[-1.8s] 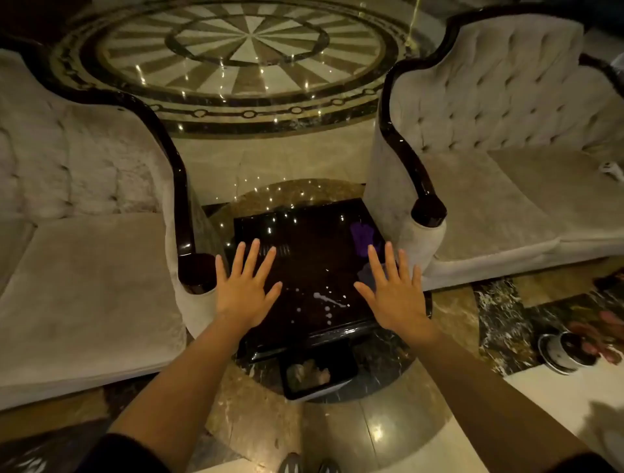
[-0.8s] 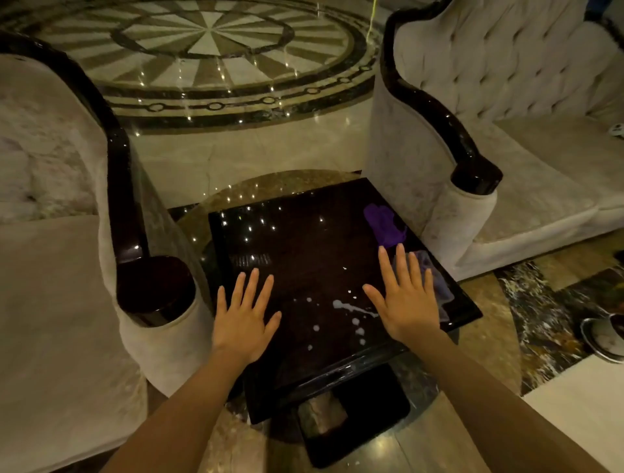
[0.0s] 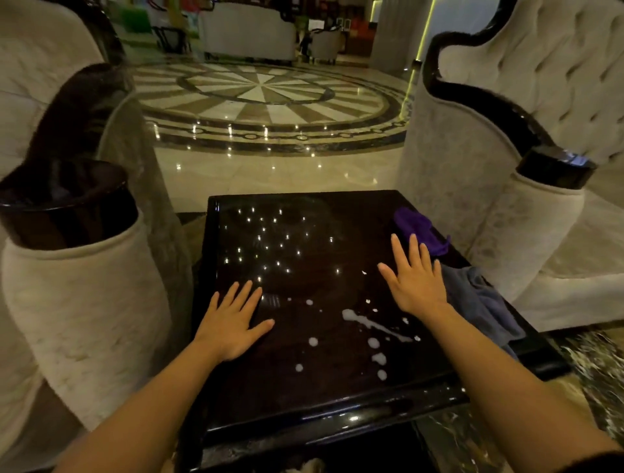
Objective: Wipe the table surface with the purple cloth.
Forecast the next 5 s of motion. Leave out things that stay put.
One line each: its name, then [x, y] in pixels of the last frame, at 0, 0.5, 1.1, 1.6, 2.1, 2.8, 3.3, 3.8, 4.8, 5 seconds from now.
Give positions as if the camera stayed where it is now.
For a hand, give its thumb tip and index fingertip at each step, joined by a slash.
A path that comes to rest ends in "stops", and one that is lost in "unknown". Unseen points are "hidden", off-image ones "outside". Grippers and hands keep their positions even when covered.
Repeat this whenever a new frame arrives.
purple cloth: [420, 230] [415, 226] [398, 232] [327, 265] [300, 331] [346, 365] [417, 290] [376, 306] [366, 417] [379, 424]
left hand: [272, 318]/[258, 282] [273, 320]/[256, 280] [277, 321]/[259, 280] [264, 314]/[257, 284] [259, 316]/[256, 291] [282, 337]/[269, 303] [281, 339]/[268, 303] [281, 340]/[268, 306] [279, 339]/[275, 305] [326, 433]/[330, 379]
right hand: [382, 262]/[397, 233] [401, 232]/[412, 217] [390, 240]/[391, 225] [331, 275]/[321, 251] [309, 346]/[291, 325] [372, 373]/[348, 352] [414, 298]/[423, 282] [377, 314]/[377, 296] [371, 417]/[363, 393] [379, 408]/[369, 398]

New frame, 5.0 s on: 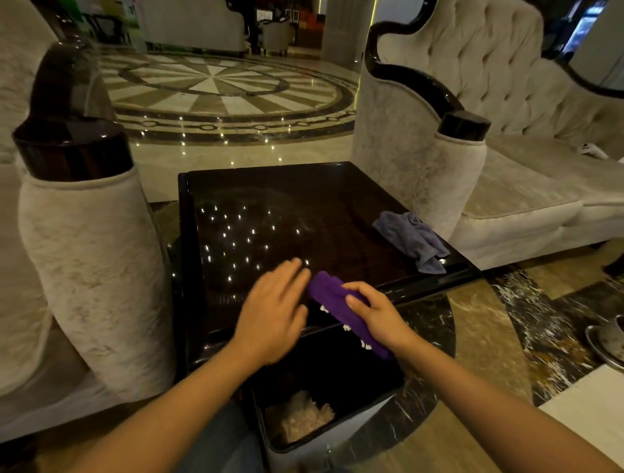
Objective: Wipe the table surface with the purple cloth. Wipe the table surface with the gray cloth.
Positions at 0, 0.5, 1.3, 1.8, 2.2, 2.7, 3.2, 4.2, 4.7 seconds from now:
purple cloth: [343, 309] [356, 321] [350, 307] [346, 297] [361, 250] [359, 188] [364, 191] stops
gray cloth: [412, 239] [412, 239] [412, 239] [412, 239] [412, 239] [412, 239] [412, 239] [395, 242] [336, 262]
left hand: [305, 308]/[304, 278] [325, 398]/[329, 351] [346, 399]/[347, 357] [338, 387]/[342, 336] [269, 275]/[266, 252] [251, 241]/[243, 224] [252, 242]/[246, 224] [247, 241]/[243, 227] [245, 249]/[240, 233]
right hand: [342, 297]/[334, 290] [355, 303]/[345, 300] [349, 287]/[340, 282] [348, 277]/[339, 270] [359, 237]/[360, 233] [364, 182]/[360, 184] [369, 190]/[367, 183] [373, 235]/[376, 219] [318, 271]/[309, 250]

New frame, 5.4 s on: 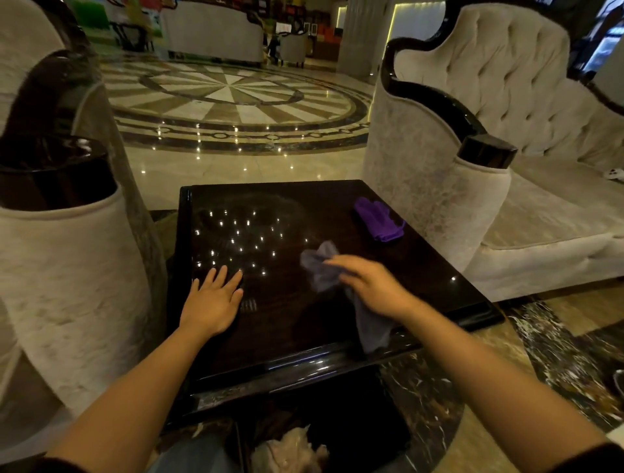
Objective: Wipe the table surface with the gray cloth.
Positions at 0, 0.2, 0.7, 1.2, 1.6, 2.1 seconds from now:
gray cloth: [349, 293] [367, 250] [355, 254] [289, 287] [289, 349] [394, 257]
right hand: [339, 279]/[327, 263] [354, 238]/[346, 223] [336, 244]/[340, 231] [276, 298]/[267, 279] [288, 382]/[269, 366] [391, 257]/[382, 243]

